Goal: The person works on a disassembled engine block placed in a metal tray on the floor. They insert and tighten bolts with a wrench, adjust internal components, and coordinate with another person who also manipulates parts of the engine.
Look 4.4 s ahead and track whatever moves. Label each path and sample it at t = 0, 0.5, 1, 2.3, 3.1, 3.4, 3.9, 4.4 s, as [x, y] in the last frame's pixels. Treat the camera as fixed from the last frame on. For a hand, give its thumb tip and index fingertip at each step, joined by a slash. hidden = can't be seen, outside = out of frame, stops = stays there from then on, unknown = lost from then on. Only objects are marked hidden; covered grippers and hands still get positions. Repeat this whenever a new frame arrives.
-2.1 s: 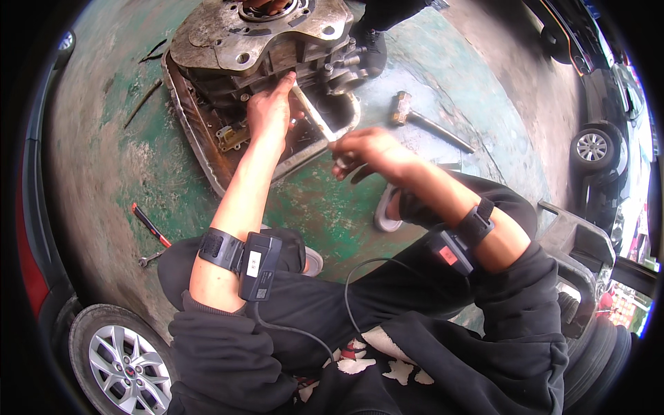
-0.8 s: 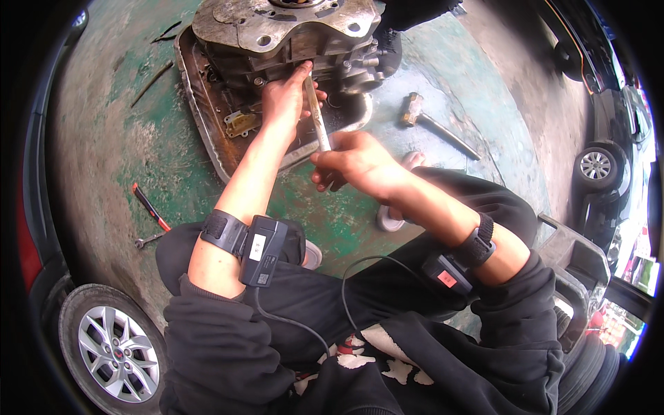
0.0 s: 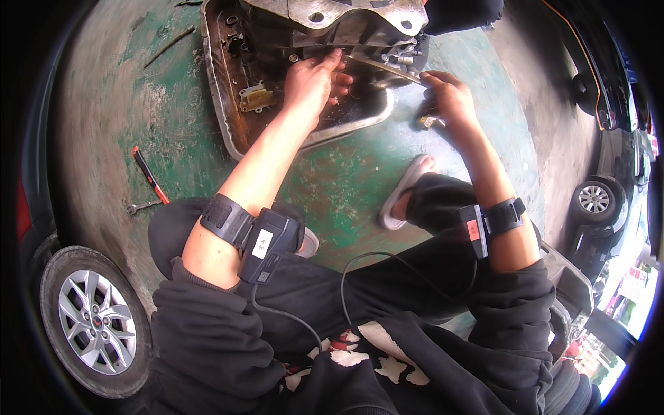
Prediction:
long silver combination wrench: [392, 71] [378, 89] [345, 103] [339, 101] [350, 93] [366, 75] [364, 74] [316, 95]
left hand: [343, 51]/[342, 68] [343, 48]/[339, 67] [337, 44]/[333, 60] [329, 41]/[324, 60] [322, 40]/[322, 60] [321, 41]/[321, 61] [326, 41]/[321, 62] [329, 44]/[321, 64]
right hand: [423, 73]/[422, 78] [403, 101]/[398, 121] [344, 141]/[341, 142] [339, 133]/[344, 138] [358, 124]/[356, 120] [393, 91]/[387, 88] [390, 86]/[392, 94] [306, 113]/[314, 116]

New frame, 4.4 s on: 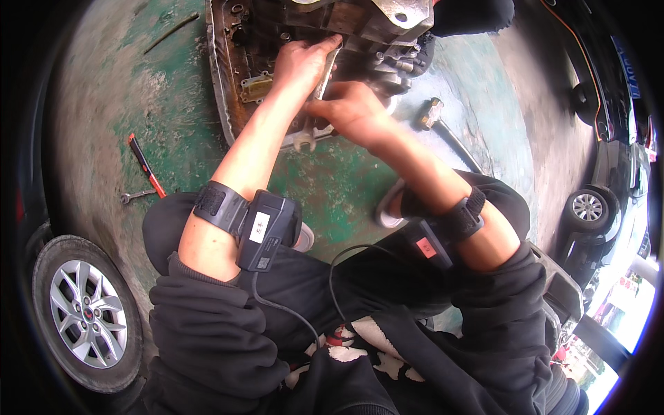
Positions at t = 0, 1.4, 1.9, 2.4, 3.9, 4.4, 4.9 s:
long silver combination wrench: [323, 89] [387, 65] [326, 91] [316, 93] [417, 76] [378, 97] [365, 99]
left hand: [339, 38]/[329, 58] [347, 39]/[335, 58] [338, 35]/[331, 55] [323, 32]/[325, 52] [378, 40]/[363, 62] [383, 41]/[372, 58] [380, 46]/[374, 63]
right hand: [312, 107]/[319, 110] [414, 85]/[418, 80] [314, 137]/[333, 140] [306, 137]/[317, 140] [445, 90]/[440, 100] [377, 137]/[373, 145] [357, 139]/[351, 148]

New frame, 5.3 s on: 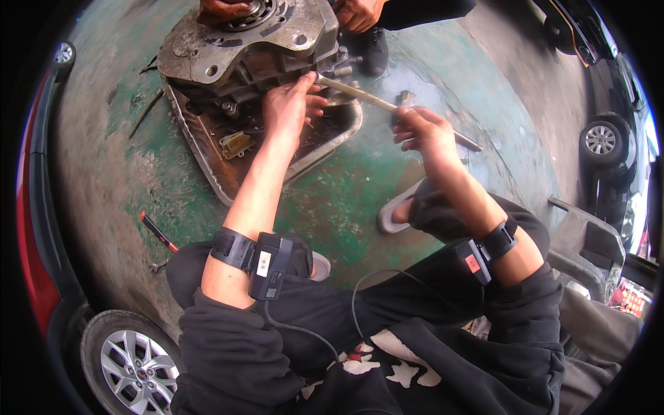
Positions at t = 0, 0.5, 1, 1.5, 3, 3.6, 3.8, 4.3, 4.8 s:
long silver combination wrench: [364, 98] [354, 88] [306, 129] [306, 135] [315, 133] [339, 123] [348, 110] [360, 80] [323, 124]
right hand: [399, 106]/[395, 115] [389, 86]/[386, 91] [301, 170]/[305, 179] [308, 178]/[306, 181] [305, 171]/[311, 178] [353, 157]/[352, 165] [376, 136]/[375, 143] [395, 79]/[393, 80] [329, 155]/[335, 163]

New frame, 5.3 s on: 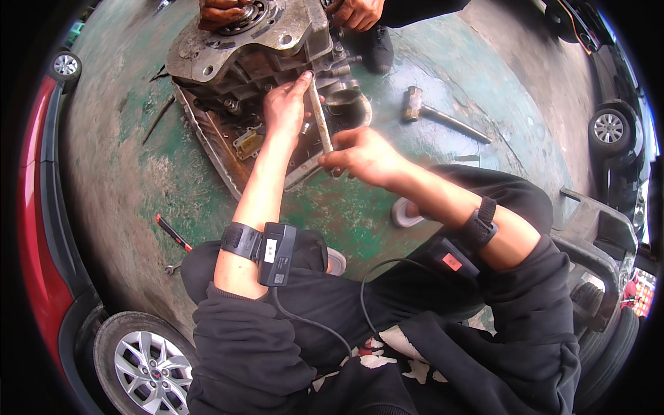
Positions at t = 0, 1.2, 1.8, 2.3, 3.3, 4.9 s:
long silver combination wrench: [321, 122] [362, 73] [322, 124] [327, 122] [346, 120] [322, 148]
left hand: [309, 73]/[314, 87] [317, 70]/[318, 92] [318, 70]/[321, 94] [312, 67]/[320, 85] [325, 70]/[329, 89] [315, 149]/[330, 147]
right hand: [325, 160]/[332, 165] [394, 70]/[398, 76] [312, 165]/[321, 172] [327, 159]/[333, 166] [343, 153]/[348, 162] [256, 83]/[247, 79]

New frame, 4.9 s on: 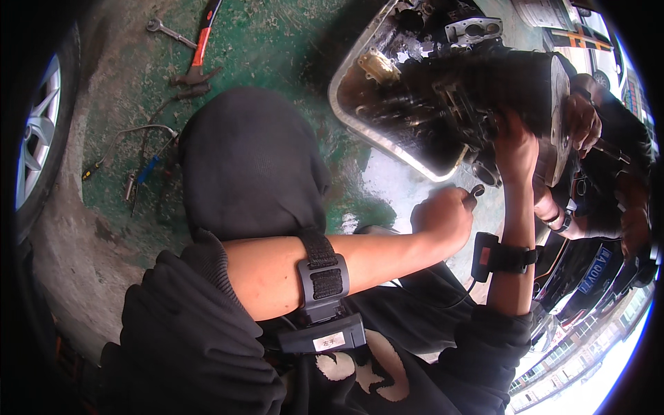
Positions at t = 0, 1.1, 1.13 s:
long silver combination wrench: [467, 199] [499, 131] [498, 130]
left hand: [471, 199]/[464, 201] [502, 94]/[480, 83] [501, 92]/[478, 80]
right hand: [497, 115]/[500, 104] [511, 156]/[494, 161] [511, 153]/[494, 159]

